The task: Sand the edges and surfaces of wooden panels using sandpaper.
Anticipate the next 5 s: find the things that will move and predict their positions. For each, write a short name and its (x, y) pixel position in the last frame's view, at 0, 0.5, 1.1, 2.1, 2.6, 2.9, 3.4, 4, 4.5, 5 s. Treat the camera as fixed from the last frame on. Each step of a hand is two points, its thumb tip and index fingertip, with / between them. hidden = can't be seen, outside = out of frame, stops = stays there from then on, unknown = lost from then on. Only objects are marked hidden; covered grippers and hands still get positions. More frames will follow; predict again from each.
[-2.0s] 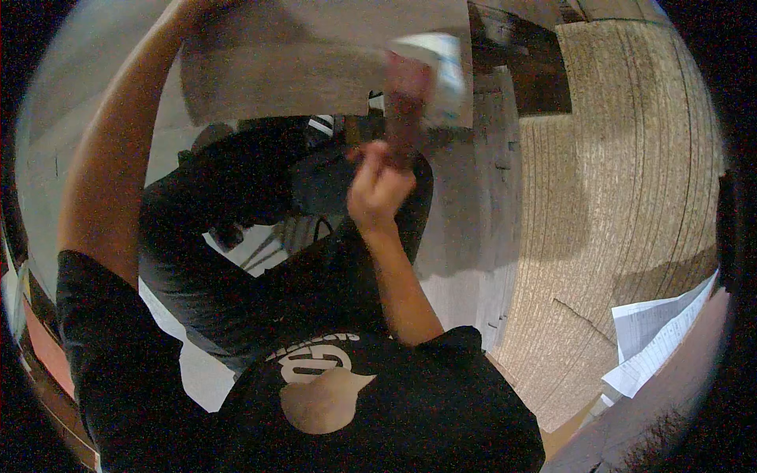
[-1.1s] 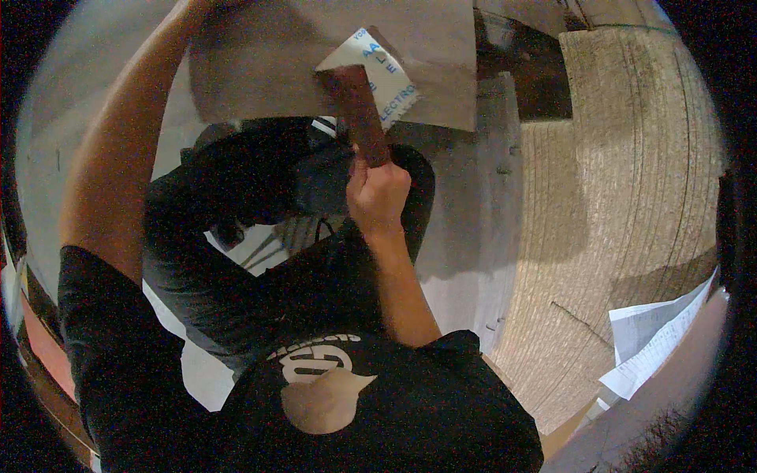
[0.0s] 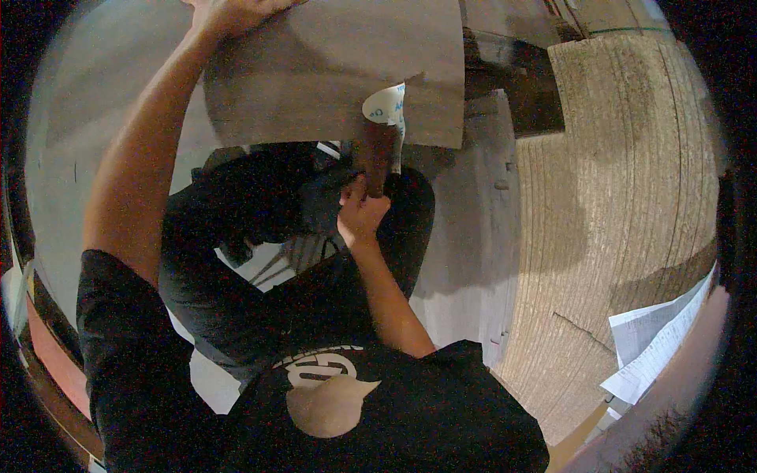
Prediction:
rolled reddish-brown sandpaper sheet: (381, 136) (398, 222) (399, 125) (413, 191) (367, 105) (455, 62) outside outside (563, 0) (524, 21)
notched grey wood-grain panel: hidden hidden (327, 61) (293, 62) (281, 49) (298, 47) (314, 31) (305, 58) (279, 54) (285, 52)
right hand: (358, 177)/(347, 193) (373, 257)/(354, 261) (355, 147)/(349, 148) (399, 227)/(369, 221) (384, 135)/(383, 117) (467, 101)/(475, 94) (548, 11)/(564, 3) outside (522, 20)/(539, 15) (502, 49)/(516, 38)

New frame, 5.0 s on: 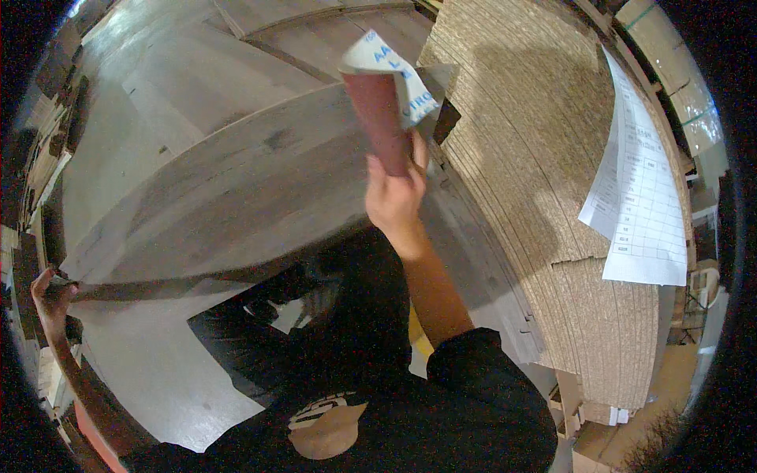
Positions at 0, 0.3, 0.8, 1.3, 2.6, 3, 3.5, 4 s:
rolled reddish-brown sandpaper sheet: (381, 104) (294, 56) (413, 135) (620, 345) (480, 301) (438, 255) (318, 143) (276, 140)
notched grey wood-grain panel: (254, 195) (259, 197) (305, 237) (378, 248) (388, 238) stops
notched grey wood-grain panel: (225, 73) (225, 73) (225, 73) (225, 73) (225, 73) (169, 140) (132, 170) (178, 147)
left hand: (69, 292)/(51, 274) (69, 296)/(51, 276) (54, 270)/(43, 246) (207, 166)/(175, 118) (394, 180)/(400, 156) (233, 189)/(217, 155) (262, 210)/(258, 178) (258, 226)/(245, 204)
right hand: (372, 153)/(381, 131) (344, 107)/(349, 100) (462, 214)/(470, 182) (573, 374)/(575, 374) (480, 332)/(473, 336) (439, 286)/(431, 289) (326, 170)/(318, 167) (283, 161)/(283, 167)

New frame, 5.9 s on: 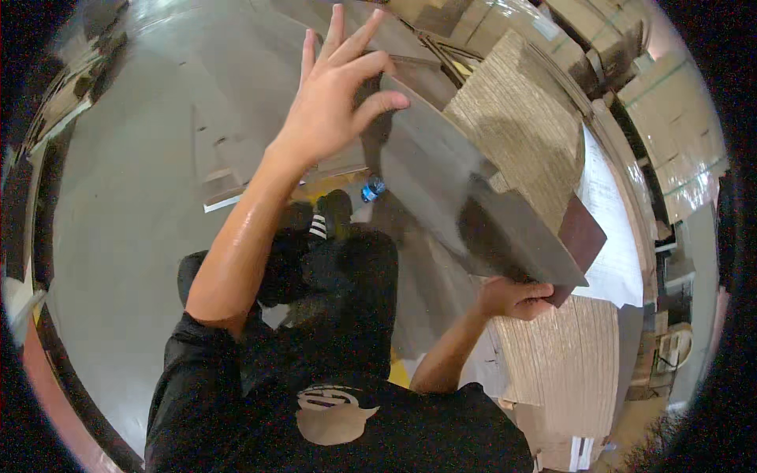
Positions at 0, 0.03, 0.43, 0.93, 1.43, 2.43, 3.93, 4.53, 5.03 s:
rolled reddish-brown sandpaper sheet: (580, 240) (582, 243) (636, 327) (614, 438) (557, 416) (448, 318) (657, 256) (557, 415) (551, 392)
notched grey wood-grain panel: (461, 189) (466, 191) (501, 266) (479, 282) (449, 297) (431, 266) (431, 266) hidden hidden
notched grey wood-grain panel: (260, 83) (260, 83) (260, 83) (260, 83) (260, 83) (282, 100) (503, 192) (487, 278) (429, 240)
left hand: (408, 106)/(400, 69) (412, 104)/(404, 70) (542, 232)/(535, 200) (577, 393)/(584, 379) (507, 347)/(509, 340) (313, 165)/(308, 133) (449, 125)/(458, 59) (496, 286)/(503, 264) (463, 290)/(477, 284)
right hand: (556, 291)/(556, 284) (555, 292)/(557, 283) (606, 371)/(612, 362) (582, 459)/(587, 453) (542, 438)/(542, 434) (455, 343)/(444, 348) (633, 309)/(639, 293) (547, 418)/(549, 410) (530, 410)/(526, 403)

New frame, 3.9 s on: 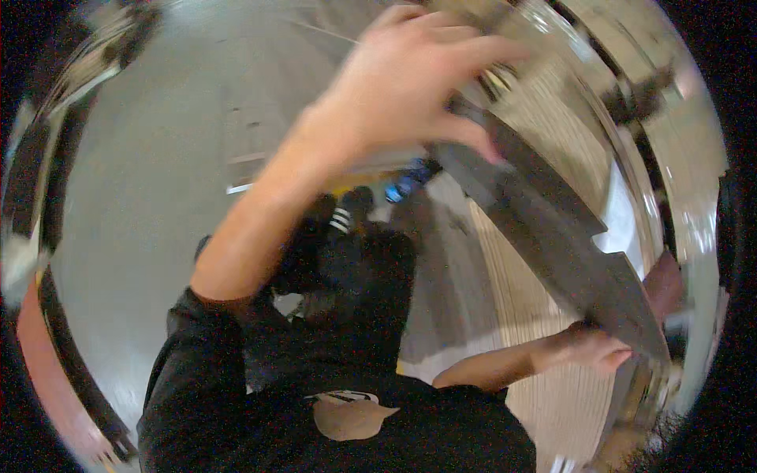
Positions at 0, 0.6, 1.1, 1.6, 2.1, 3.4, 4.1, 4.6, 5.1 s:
rolled reddish-brown sandpaper sheet: (662, 286) (548, 428) (545, 405) (407, 202) (310, 119) (307, 164) (321, 143) (637, 226) (609, 416)
notched grey wood-grain panel: (538, 219) (502, 290) (450, 247) stops
notched grey wood-grain panel: (296, 77) (296, 77) (296, 77) (300, 91) (292, 83) (305, 110) (309, 96) (413, 105) (505, 302)
left hand: (491, 143)/(507, 79) (506, 297)/(514, 276) (472, 296)/(485, 292) (289, 162)/(291, 126) (286, 170)/(298, 148) (261, 159)/(258, 145) (263, 139)/(262, 128) (326, 94)/(321, 70) (535, 290)/(557, 266)
right hand: (633, 334)/(641, 319) (538, 430)/(542, 422) (523, 420)/(520, 413) (403, 242)/(403, 232) (320, 161)/(320, 146) (337, 185)/(335, 178) (347, 172)/(348, 153) (556, 209)/(578, 196) (556, 416)/(575, 424)

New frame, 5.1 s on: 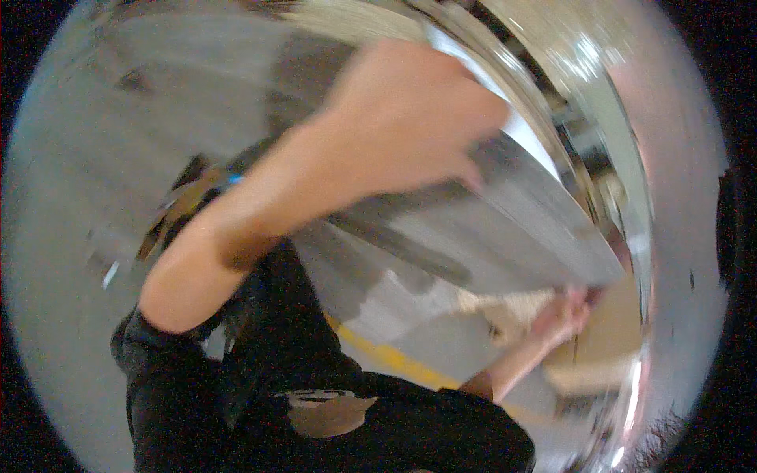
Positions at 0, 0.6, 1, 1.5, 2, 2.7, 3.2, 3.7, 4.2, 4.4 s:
rolled reddish-brown sandpaper sheet: (622, 258) (606, 273) (574, 186) (158, 108) (166, 153) (288, 78) (186, 216) (257, 252) (123, 193) (132, 213)
notched grey wood-grain panel: (426, 207) (480, 235) (131, 168) (77, 206) (79, 163) (107, 229) (102, 252) (110, 265) (76, 251) (58, 247)
left hand: (460, 166)/(473, 117) (401, 174)/(428, 101) unknown
right hand: (566, 289)/(590, 284) (551, 303)/(577, 288) (518, 226)/(549, 197) (150, 164)/(156, 143) (171, 195)/(170, 193) (264, 156)/(243, 169) (206, 243)/(212, 250) (275, 270)/(267, 287) (144, 245)/(149, 262) (163, 243)/(151, 261)

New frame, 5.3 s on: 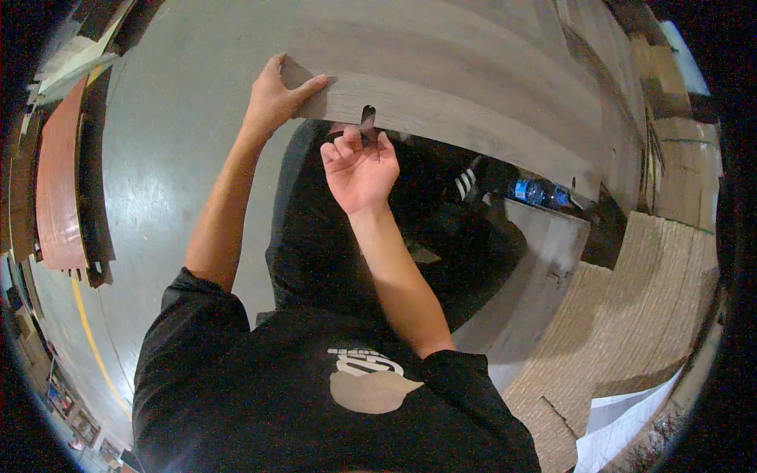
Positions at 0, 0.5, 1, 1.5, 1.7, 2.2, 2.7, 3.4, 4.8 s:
rolled reddish-brown sandpaper sheet: (361, 130) (362, 152) (462, 224) (371, 172) (385, 219) (396, 186) (398, 181) (402, 196) (653, 252)
notched grey wood-grain panel: (450, 83) (447, 108) (447, 124) (451, 129) (450, 127) (457, 143) (456, 143) (454, 150) (545, 150)
left hand: (325, 81)/(291, 63) (327, 102)/(290, 87) (334, 119)/(300, 103) (334, 121)/(299, 107) (336, 119)/(302, 103) (337, 143)/(306, 126) (342, 144)/(310, 127) (347, 146)/(316, 128) (128, 35)/(147, 9)
right hand: (387, 132)/(364, 131) (385, 154)/(377, 182) (441, 257)/(395, 265) (364, 206)/(368, 205) (376, 242)/(375, 245) (411, 185)/(385, 211) (400, 187)/(390, 168) (416, 206)/(400, 183) (599, 238)/(619, 244)

